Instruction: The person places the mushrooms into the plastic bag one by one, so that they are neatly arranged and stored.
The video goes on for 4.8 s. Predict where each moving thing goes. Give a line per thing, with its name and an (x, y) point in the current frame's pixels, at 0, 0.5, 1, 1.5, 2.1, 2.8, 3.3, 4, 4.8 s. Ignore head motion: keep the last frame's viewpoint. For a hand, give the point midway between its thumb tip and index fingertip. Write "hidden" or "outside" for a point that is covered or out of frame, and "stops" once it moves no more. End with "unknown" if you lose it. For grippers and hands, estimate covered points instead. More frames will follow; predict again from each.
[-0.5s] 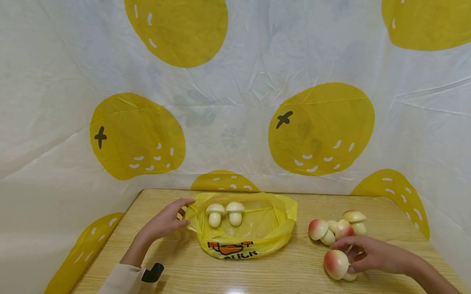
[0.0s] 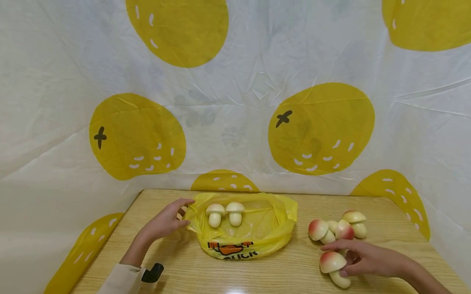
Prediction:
cream toy mushroom with red-tipped cap: (335, 269) (334, 268) (328, 258) (312, 240) (299, 224) (273, 205) (260, 203) (255, 206) (256, 210)
right hand: (340, 261) (337, 262) (332, 251) (318, 233) (303, 217) (276, 200) (262, 200) (257, 203) (258, 205)

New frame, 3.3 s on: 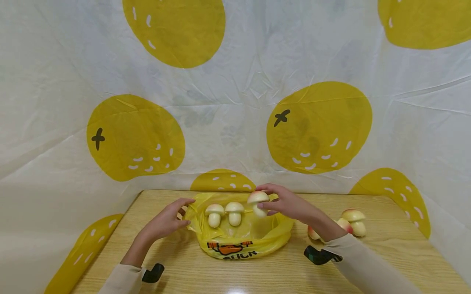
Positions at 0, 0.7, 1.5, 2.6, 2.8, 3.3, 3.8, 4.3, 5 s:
cream toy mushroom with red-tipped cap: (259, 203) (254, 205) (255, 209) stops
right hand: (261, 200) (256, 202) (257, 205) (262, 207) (264, 207) (268, 200) (286, 196) (302, 201) (317, 213)

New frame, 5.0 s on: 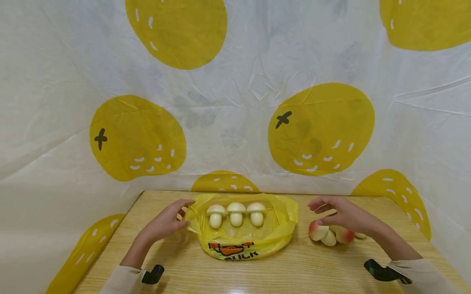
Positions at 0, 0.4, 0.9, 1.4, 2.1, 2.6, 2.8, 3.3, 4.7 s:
cream toy mushroom with red-tipped cap: (322, 232) (322, 232) (321, 234) (313, 236) (309, 236) (308, 236) (308, 235) (310, 227) (301, 198)
right hand: (318, 216) (323, 222) (323, 230) (315, 231) (309, 232) (308, 232) (309, 232) (311, 222) (304, 192)

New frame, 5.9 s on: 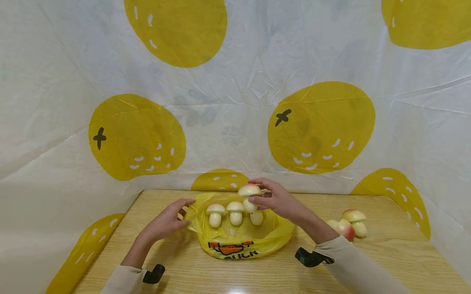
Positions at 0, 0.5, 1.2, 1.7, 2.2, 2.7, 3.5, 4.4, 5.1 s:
cream toy mushroom with red-tipped cap: (250, 197) (234, 206) (219, 216) (216, 227) (215, 233) stops
right hand: (253, 191) (236, 201) (221, 213) (218, 225) (218, 232) (220, 233) (234, 226) (276, 213) (307, 210)

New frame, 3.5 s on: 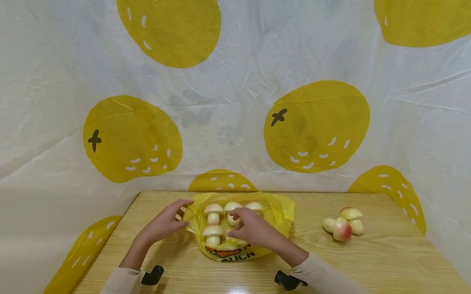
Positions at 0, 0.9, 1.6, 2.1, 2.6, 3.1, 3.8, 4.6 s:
cream toy mushroom with red-tipped cap: (339, 228) (339, 228) (339, 228) (339, 228) (339, 228) (332, 230) (327, 228) (316, 228)
right hand: (231, 226) (272, 213) (304, 210) (325, 214) (338, 220) (336, 225) (331, 223) (316, 225)

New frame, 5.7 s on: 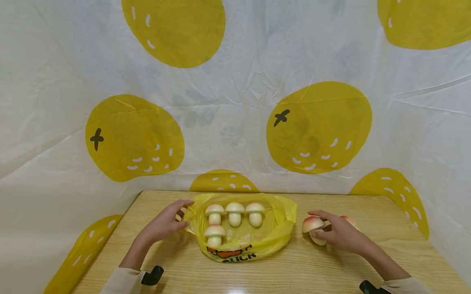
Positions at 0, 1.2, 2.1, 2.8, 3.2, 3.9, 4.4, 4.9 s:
cream toy mushroom with red-tipped cap: (315, 229) (307, 206) (283, 196) (257, 201) (247, 208) (235, 224) (236, 231) (236, 233)
right hand: (314, 225) (310, 199) (285, 192) (261, 199) (250, 205) (237, 222) (238, 229) (239, 232)

